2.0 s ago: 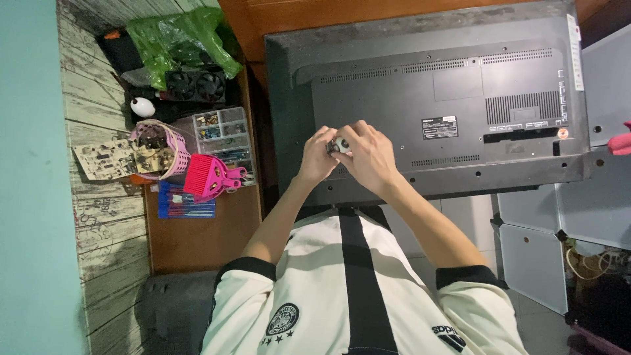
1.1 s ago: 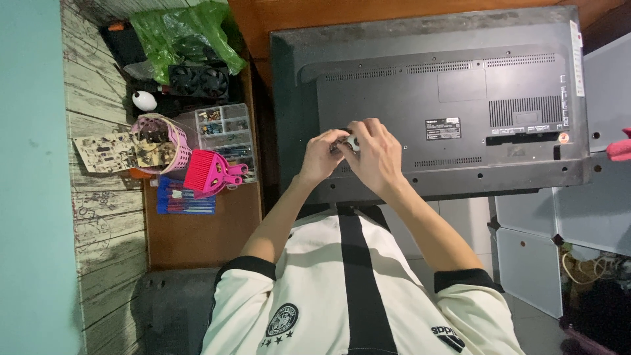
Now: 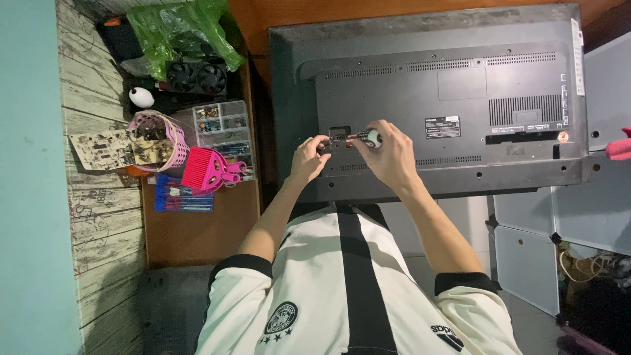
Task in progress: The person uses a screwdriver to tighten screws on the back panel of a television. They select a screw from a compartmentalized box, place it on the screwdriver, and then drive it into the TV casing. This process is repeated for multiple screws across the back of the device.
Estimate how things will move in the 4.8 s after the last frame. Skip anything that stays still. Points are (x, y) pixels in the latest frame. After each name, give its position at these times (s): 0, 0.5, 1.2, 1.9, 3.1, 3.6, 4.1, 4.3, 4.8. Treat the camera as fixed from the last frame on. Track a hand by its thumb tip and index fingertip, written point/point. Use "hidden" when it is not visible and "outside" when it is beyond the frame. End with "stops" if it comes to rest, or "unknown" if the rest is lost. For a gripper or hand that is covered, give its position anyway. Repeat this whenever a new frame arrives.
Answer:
red and black handled screwdriver: (353, 140) (373, 138) (410, 139) (414, 176) (405, 191) (387, 192) (389, 198) (393, 202) (417, 215)
left hand: (327, 155)/(326, 140) (322, 137)/(329, 142) (339, 123)/(344, 127) (381, 150)/(385, 162) (397, 156)/(398, 162) (360, 122)/(370, 133) (368, 131)/(375, 141) (373, 136)/(380, 144) (404, 156)/(404, 158)
right hand: (357, 140)/(368, 128) (384, 138)/(398, 130) (422, 165)/(428, 156) (386, 177)/(385, 181) (383, 191)/(381, 197) (385, 207)/(376, 189) (387, 213)/(379, 196) (392, 217)/(384, 200) (412, 227)/(413, 208)

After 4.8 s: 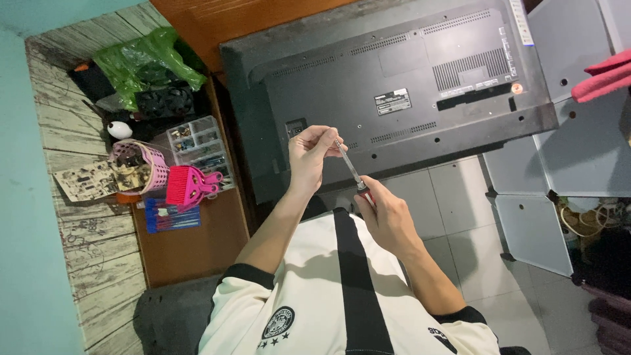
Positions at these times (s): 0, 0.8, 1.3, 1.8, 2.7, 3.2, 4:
red and black handled screwdriver: (361, 185) (382, 208) (379, 197) (383, 207) (397, 223) (399, 211) (394, 200)
left hand: (334, 131)/(336, 133) (352, 156)/(365, 157) (353, 127)/(366, 132) (349, 169)/(358, 166) (368, 191)/(378, 189) stops
right hand: (361, 198)/(359, 180) (378, 217)/(365, 204) (372, 207)/(362, 199) (389, 227)/(391, 218) (402, 242)/(408, 233) (404, 227)/(411, 219) (403, 212)/(409, 208)

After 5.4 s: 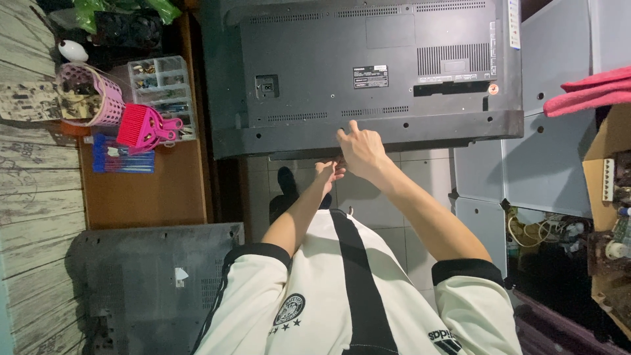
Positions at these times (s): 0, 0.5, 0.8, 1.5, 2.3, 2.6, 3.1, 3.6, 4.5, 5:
left hand: (336, 154)/(339, 161) (332, 160)/(336, 160) (330, 149)/(337, 159) (334, 156)/(334, 162) (338, 163)/(331, 168) stops
right hand: (349, 159)/(347, 139) (337, 151)/(343, 144) (348, 150)/(354, 144) (348, 149)/(353, 143) (349, 154)/(355, 146) (348, 155)/(354, 147) (349, 154)/(354, 147) (349, 156)/(350, 148) (348, 158)/(345, 154) (343, 156)/(343, 150)

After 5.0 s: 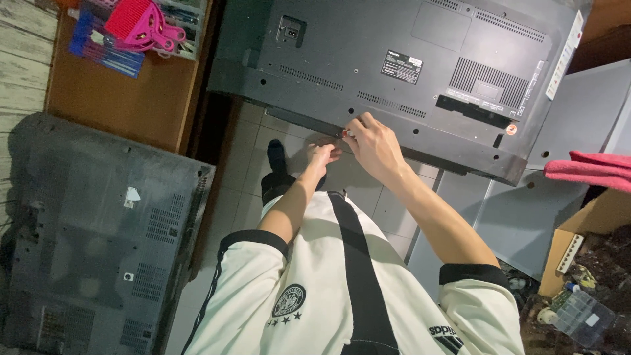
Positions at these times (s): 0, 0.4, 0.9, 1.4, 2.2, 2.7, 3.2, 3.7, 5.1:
left hand: (335, 147)/(335, 144) (333, 145)/(333, 145) (335, 145)/(335, 143) (336, 145)/(335, 142) (320, 133)/(337, 137) (329, 132)/(338, 134) (348, 141)/(340, 124) (348, 141)/(353, 122) (345, 143)/(352, 125)
right hand: (349, 137)/(351, 131) (352, 139)/(354, 132) (337, 136)/(342, 129) (340, 134)/(345, 126) (346, 141)/(352, 130) (340, 144)/(344, 138) (326, 138)/(343, 130) (360, 133)/(345, 146) (338, 142)/(334, 147)

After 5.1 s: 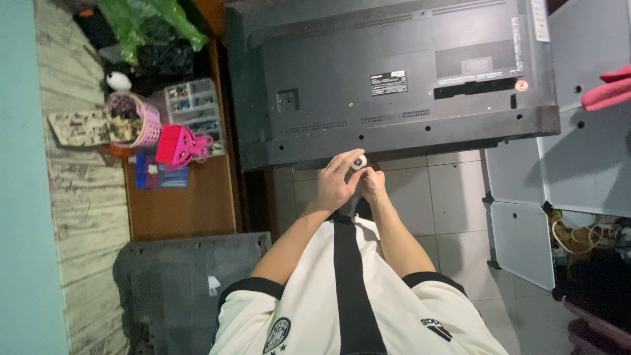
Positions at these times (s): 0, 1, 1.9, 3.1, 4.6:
left hand: (364, 169)/(363, 152) (360, 166)/(362, 154) (370, 167)/(375, 155) (366, 170)/(375, 159) (366, 164)/(369, 152)

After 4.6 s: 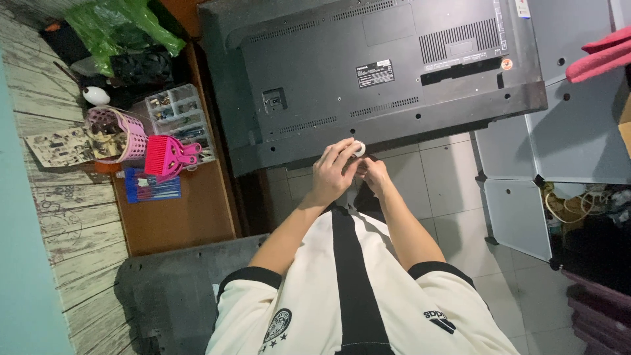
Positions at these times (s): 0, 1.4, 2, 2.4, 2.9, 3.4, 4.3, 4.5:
red and black handled screwdriver: (358, 152) (357, 154) (356, 158) (355, 156) (346, 161) stops
left hand: (359, 158)/(361, 145) (343, 154)/(345, 154) (348, 153)/(343, 155) (347, 152)/(351, 153) (345, 157)/(350, 154) (344, 159)/(348, 157) stops
right hand: (358, 158)/(358, 166) (373, 159)/(364, 152) (366, 165)/(366, 155) (367, 157)/(365, 149) (352, 156)/(359, 144) (355, 154)/(354, 141) (351, 161)/(365, 145) (354, 161)/(357, 151)

